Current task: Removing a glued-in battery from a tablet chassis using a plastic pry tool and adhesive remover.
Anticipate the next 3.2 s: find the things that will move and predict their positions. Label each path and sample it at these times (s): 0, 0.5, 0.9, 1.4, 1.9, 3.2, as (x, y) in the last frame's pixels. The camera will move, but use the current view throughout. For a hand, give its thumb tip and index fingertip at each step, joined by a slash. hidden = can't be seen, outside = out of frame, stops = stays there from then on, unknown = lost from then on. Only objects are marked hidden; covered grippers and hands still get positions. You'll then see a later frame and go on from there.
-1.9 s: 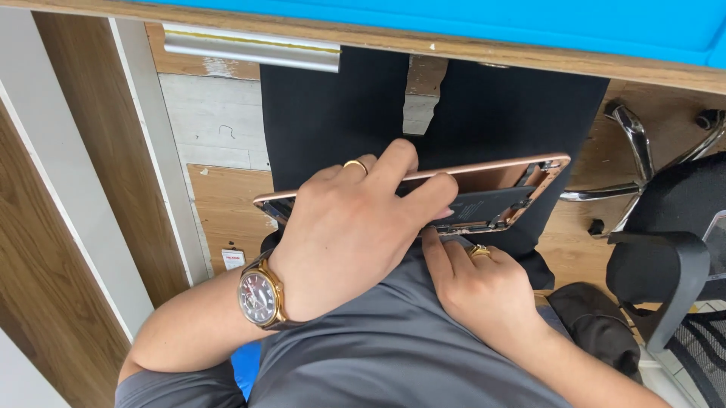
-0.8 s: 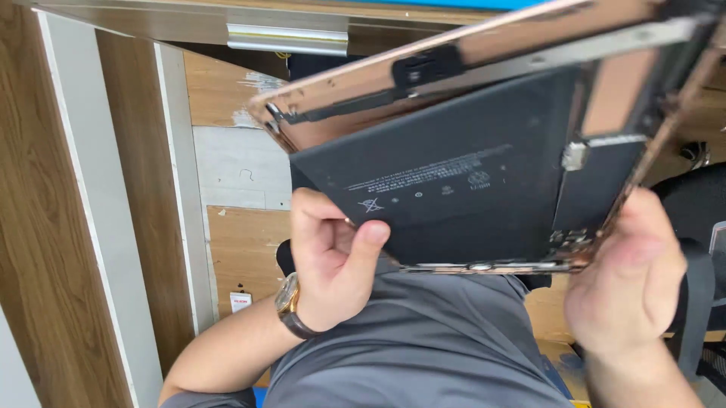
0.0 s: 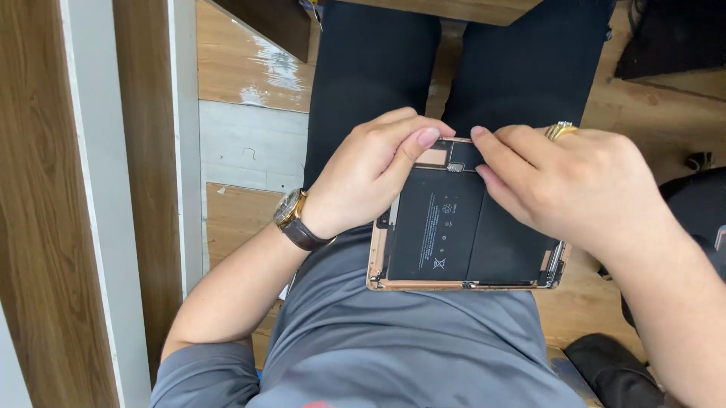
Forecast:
rose gold tablet chassis: (474, 215) (477, 177) (462, 166) (464, 169) (478, 158) (587, 10)
black tablet battery: (474, 229) (475, 191) (463, 181) (462, 185) (475, 174) (568, 39)
left hand: (428, 130)/(451, 136) (442, 83)/(465, 100) (428, 83)/(450, 81) (413, 132)/(422, 119) (422, 102)/(429, 77) outside
right hand: (485, 162)/(484, 134) (491, 120)/(500, 116) (505, 108)/(503, 126) (487, 118)/(501, 125) (504, 129)/(496, 92) (700, 103)/(703, 53)

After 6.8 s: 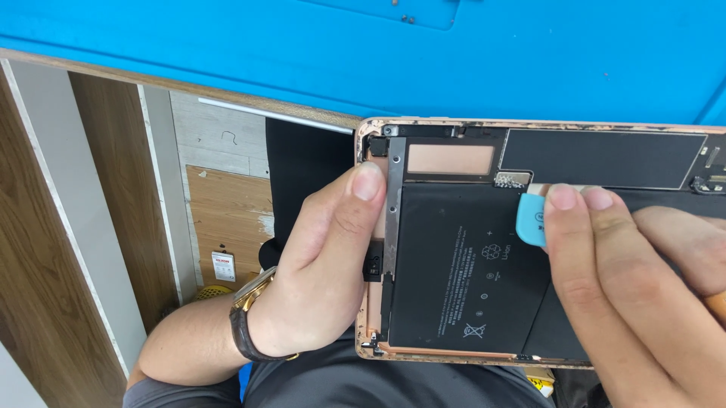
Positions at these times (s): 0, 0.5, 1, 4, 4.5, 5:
rose gold tablet chassis: (556, 244) (550, 246) (543, 221) (524, 238) (529, 239) (530, 234)
black tablet battery: (544, 278) (541, 284) (538, 251) (511, 280) (513, 281) (519, 276)
light blue pry tool: hidden hidden (541, 209) hidden hidden (521, 210)
left hand: (371, 173)/(438, 203) (359, 174)/(434, 205) (374, 245)/(318, 153) (453, 241)/(391, 183) (454, 242)/(402, 180) (421, 238)/(404, 177)

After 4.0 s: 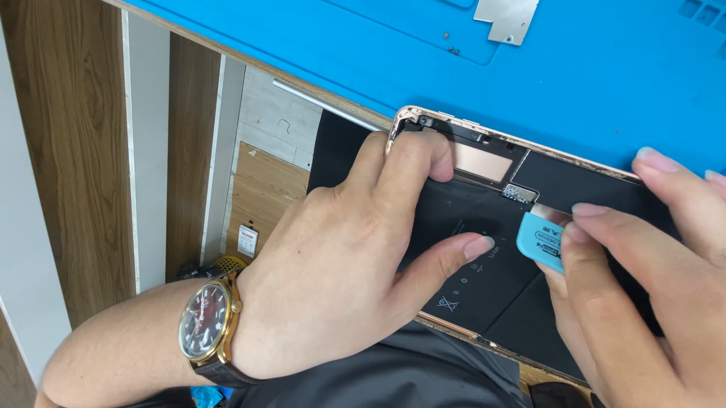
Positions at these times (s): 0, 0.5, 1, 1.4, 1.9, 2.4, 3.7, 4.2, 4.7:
rose gold tablet chassis: (544, 249) (549, 249) (553, 255) (579, 278) (574, 279) (582, 278) (587, 272) (585, 277) (574, 275)
black tablet battery: (524, 283) (526, 283) (533, 290) (542, 303) (537, 300) (545, 302) (542, 293) (537, 296) (531, 295)
left hand: (480, 239)/(439, 177) (481, 238)/(449, 176) (452, 232)/(450, 176) (459, 222)/(453, 166) (461, 228)/(455, 159) (476, 190)/(441, 171) (348, 320)/(413, 229) (442, 335)/(467, 278) (473, 256)/(460, 147)

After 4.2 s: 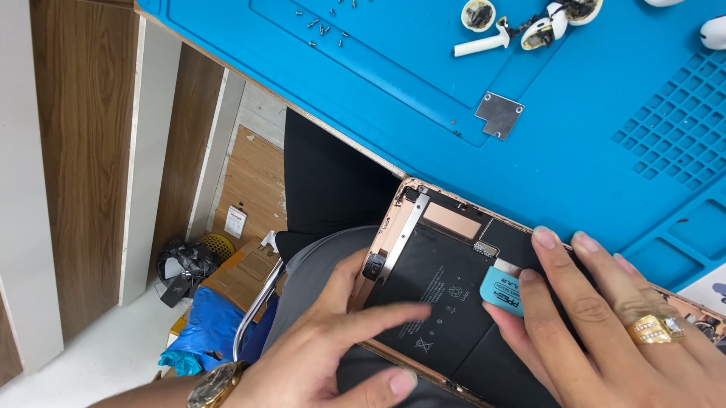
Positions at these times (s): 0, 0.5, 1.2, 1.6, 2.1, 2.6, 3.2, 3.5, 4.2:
left hand: (408, 366)/(433, 314) (439, 302)/(440, 213) (478, 299)/(459, 221) (484, 304)/(453, 223) (445, 274)/(441, 231) (445, 275)/(446, 225) (450, 277)/(445, 225) (444, 278)/(444, 229) (405, 324)/(410, 229)
right hand: (498, 323)/(531, 276) (489, 334)/(523, 284) (493, 332)/(522, 284) (495, 334)/(524, 283) (490, 343)/(517, 284) (495, 330)/(521, 281) (487, 327)/(528, 286) (492, 329)/(531, 285) (505, 320)/(531, 285)

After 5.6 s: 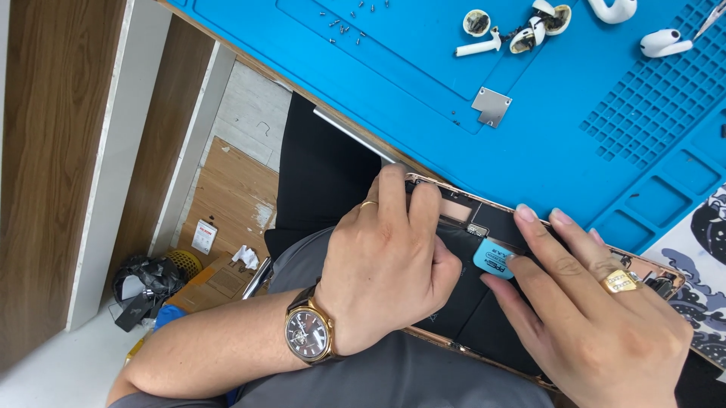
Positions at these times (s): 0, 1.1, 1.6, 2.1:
rose gold tablet chassis: (510, 289) (507, 314) (518, 326) (497, 280)
black tablet battery: (481, 304) (491, 332) (525, 346) (493, 299)
light blue pry tool: (495, 257) (515, 279) (611, 253) outside
left hand: (431, 238)/(419, 222) (409, 263)/(443, 219) (423, 282)/(453, 221) (381, 305)/(387, 245)
right hand: (491, 283)/(508, 249) (522, 316)/(529, 277) unknown

